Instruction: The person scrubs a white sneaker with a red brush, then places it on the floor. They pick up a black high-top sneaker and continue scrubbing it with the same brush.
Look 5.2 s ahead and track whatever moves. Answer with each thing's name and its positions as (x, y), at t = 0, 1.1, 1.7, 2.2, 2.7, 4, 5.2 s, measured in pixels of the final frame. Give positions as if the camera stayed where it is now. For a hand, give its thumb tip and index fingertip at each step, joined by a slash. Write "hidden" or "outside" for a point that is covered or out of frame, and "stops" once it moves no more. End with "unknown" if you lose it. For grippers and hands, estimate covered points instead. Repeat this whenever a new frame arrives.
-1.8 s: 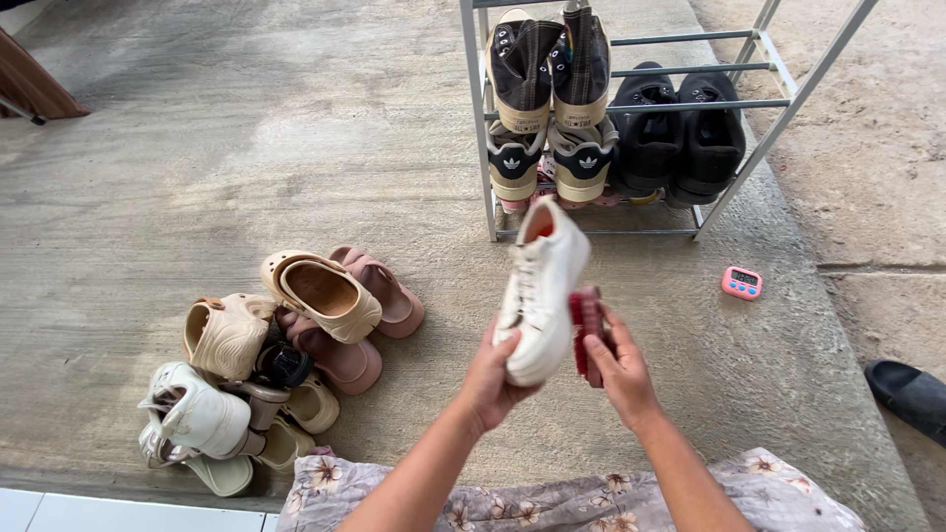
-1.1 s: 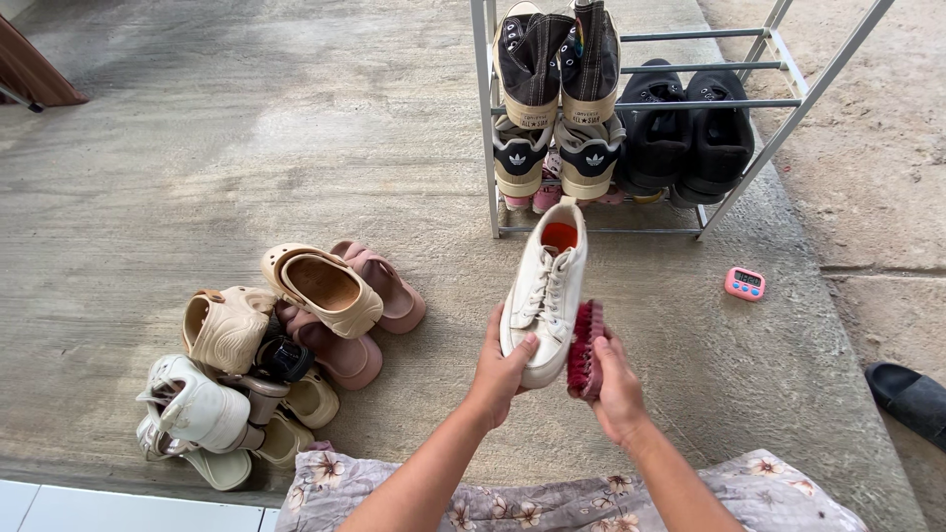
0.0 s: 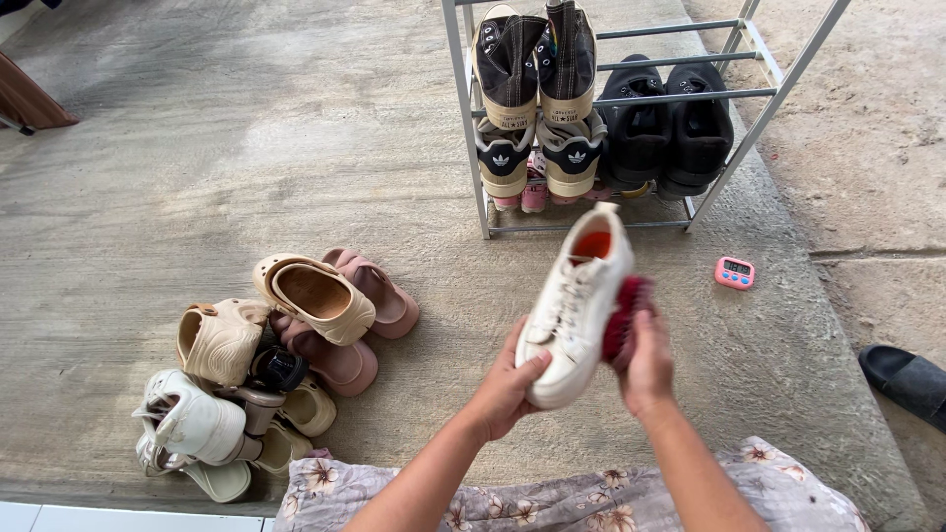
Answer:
white sneaker with orange insole: (576, 307) (602, 334) (539, 335) (552, 363) (551, 362) (540, 358) (543, 359)
red scrub brush: (628, 321) (688, 314) (653, 338) (587, 326) (582, 325) (587, 321) (573, 325)
left hand: (551, 352)/(529, 315) (555, 379)/(545, 325) (478, 311)/(466, 285) (542, 359)/(530, 316) (538, 359)/(525, 318) (521, 354)/(507, 310) (526, 356)/(513, 311)
right hand: (640, 314)/(630, 294) (705, 302)/(699, 281) (651, 350)/(637, 312) (590, 360)/(585, 306) (587, 360)/(577, 308) (587, 353)/(583, 300) (580, 358)/(575, 307)

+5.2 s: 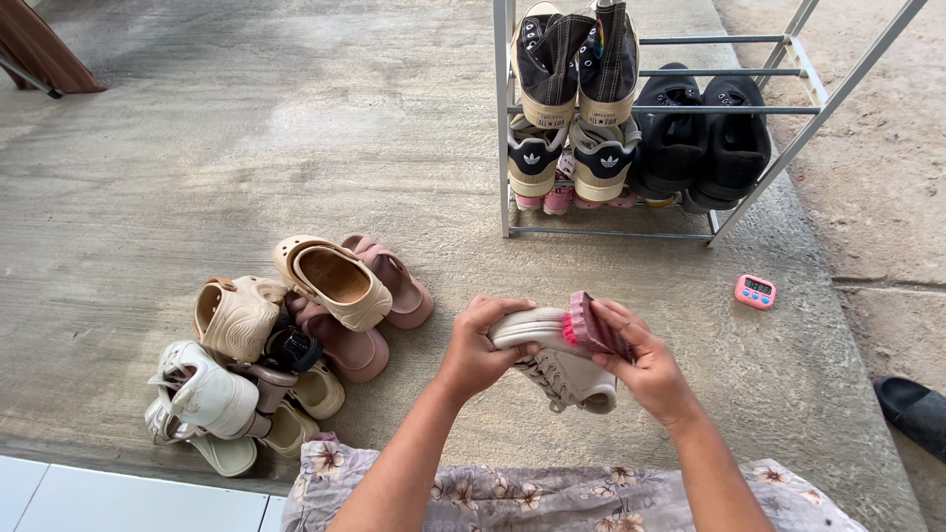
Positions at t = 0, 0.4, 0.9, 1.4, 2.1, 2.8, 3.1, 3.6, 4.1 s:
white sneaker with orange insole: (559, 358) (560, 312) (609, 309) (559, 293) (568, 282) (590, 309) (560, 296) (550, 297) (607, 320)
red scrub brush: (590, 327) (664, 309) (672, 312) (603, 341) (610, 325) (639, 324) (598, 336) (589, 341) (660, 324)
left hand: (542, 353)/(533, 307) (492, 303)/(477, 270) (589, 370)/(559, 319) (551, 340)/(516, 301) (551, 336)/(524, 295) (562, 358)/(537, 310) (542, 342)/(513, 301) (538, 339)/(509, 302) (577, 376)/(555, 324)
right hand: (594, 360)/(593, 308) (660, 331)/(669, 297) (669, 314)/(672, 293) (611, 333)/(592, 331) (614, 329)/(603, 313) (658, 314)/(635, 305) (609, 330)/(596, 318) (600, 332)/(583, 324) (671, 310)/(643, 292)

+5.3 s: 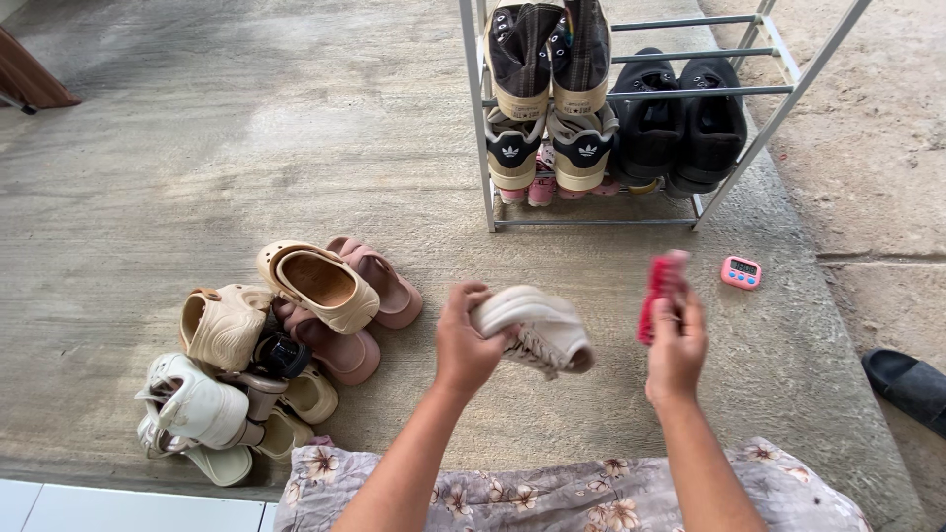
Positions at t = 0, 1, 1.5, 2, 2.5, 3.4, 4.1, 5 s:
white sneaker with orange insole: (535, 327) (537, 358) (513, 338) (513, 338) (515, 344) (511, 333) (519, 329) (502, 334)
red scrub brush: (664, 296) (572, 340) (551, 345) (545, 327) (556, 325) (542, 329) (556, 324) (539, 364)
left hand: (519, 326)/(487, 289) (543, 343)/(522, 327) (486, 297)/(477, 286) (502, 302)/(486, 283) (507, 312)/(495, 290) (528, 321)/(507, 294) (507, 324)/(514, 299) (502, 306)/(466, 300)
right hand: (661, 298)/(670, 276) (574, 328)/(576, 312) (551, 339)/(555, 323) (547, 336)/(551, 309) (555, 329)/(555, 308) (549, 334)/(546, 310) (562, 327)/(557, 306) (537, 360)/(545, 350)

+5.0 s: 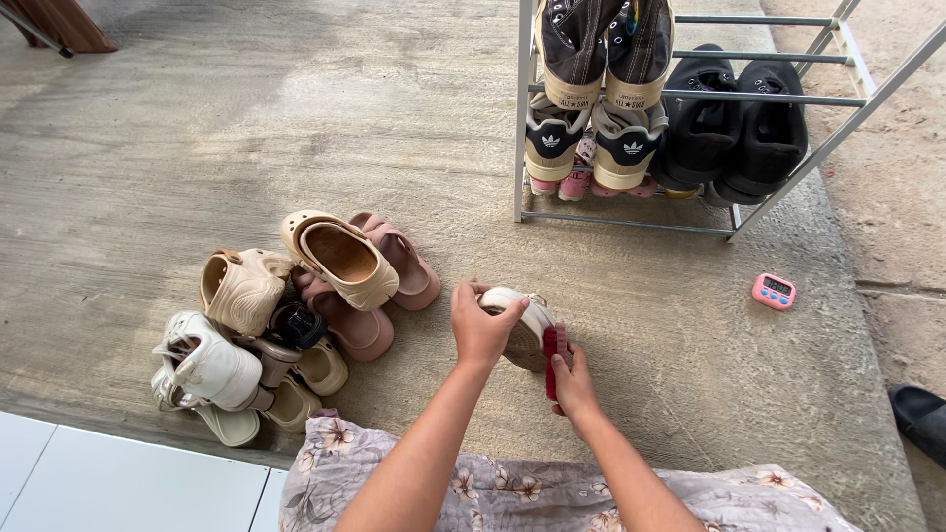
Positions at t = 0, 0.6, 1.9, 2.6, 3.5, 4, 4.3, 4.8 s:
white sneaker with orange insole: (523, 327) (507, 328) (519, 290) (520, 278) (497, 277) (394, 274) (329, 271) (257, 260)
red scrub brush: (556, 361) (540, 357) (555, 299) (542, 307) (610, 285) (509, 277) (450, 272) (356, 264)
left hand: (526, 298)/(489, 289) (500, 300)/(448, 299) (508, 296)/(463, 271) (469, 288)/(441, 289) (449, 285)/(424, 278) (300, 271)/(322, 223) (248, 251)/(277, 235) (249, 240)/(243, 255)
right hand: (554, 357)/(563, 347) (540, 361)/(547, 339) (546, 327)/(563, 291) (538, 333)/(555, 298) (603, 306)/(621, 281) (535, 256)/(483, 270) (451, 267)/(429, 273) (330, 285)/(359, 265)

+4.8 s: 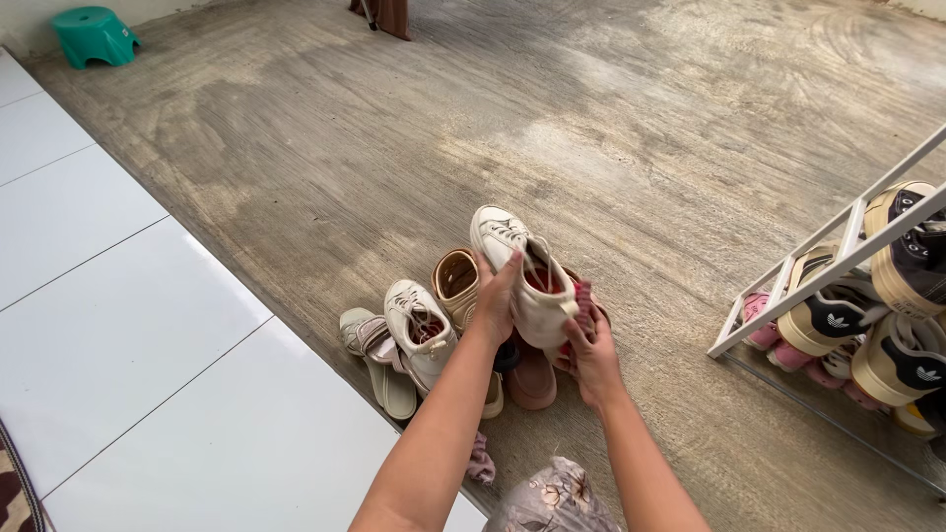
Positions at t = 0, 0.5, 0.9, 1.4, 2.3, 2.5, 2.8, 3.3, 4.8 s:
white sneaker with orange insole: (525, 275) (488, 247) outside stops
red scrub brush: (584, 309) (546, 298) (657, 295) (832, 268) (910, 409) (897, 455) (919, 488) outside outside
black high-top sneaker with rainbow patch: (891, 201) (891, 201) (891, 201) (831, 235) (752, 331) (738, 381) (751, 438) (839, 495) (853, 495)
left hand: (520, 252)/(474, 254) (523, 295)/(468, 266) (557, 304)/(516, 264) (735, 319)/(715, 274) (787, 349)/(824, 349) (822, 410)/(799, 394) (802, 483)/(753, 396) outside/(874, 458) outside/(884, 452)
right hand: (566, 321)/(572, 307) (539, 307)/(558, 292) (646, 306)/(666, 286) (809, 291)/(834, 277) (936, 445)/(886, 390) (929, 500)/(877, 443) (916, 506)/(918, 466) (942, 501)/outside outside

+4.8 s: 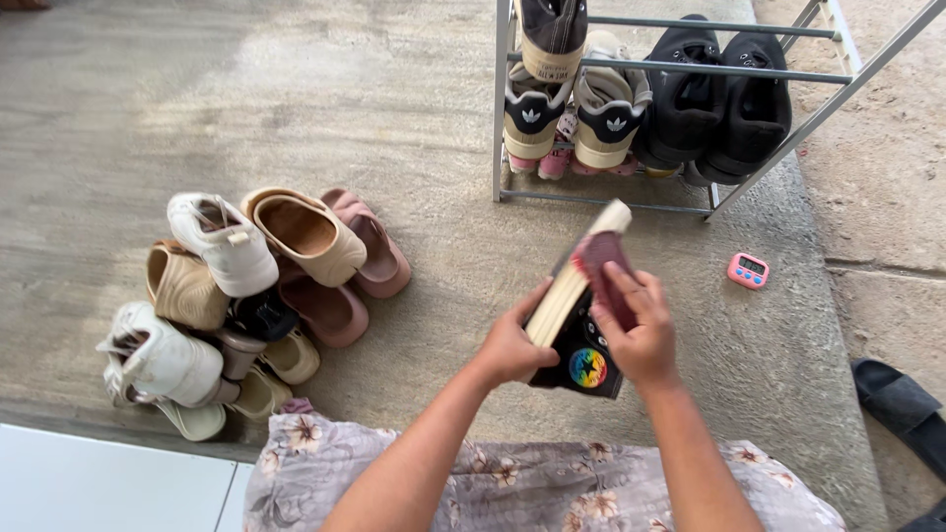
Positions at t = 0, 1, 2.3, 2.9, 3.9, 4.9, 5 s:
red scrub brush: (606, 275) (666, 250) (676, 265) (691, 285) (679, 276) (595, 297) (589, 300)
black high-top sneaker with rainbow patch: (579, 315) (583, 328) (588, 316) (594, 335) (595, 354) (579, 339) (573, 338)
left hand: (553, 354)/(550, 278) (542, 368)/(567, 294) (547, 356)/(579, 300) (547, 347)/(598, 362) (561, 385)/(583, 316) (546, 371)/(556, 293) (543, 370)/(553, 290)
right hand: (594, 308)/(610, 267) (645, 279)/(672, 240) (676, 277)/(687, 246) (699, 288)/(689, 278) (671, 292)/(685, 269) (592, 335)/(594, 297) (585, 334)/(588, 298)

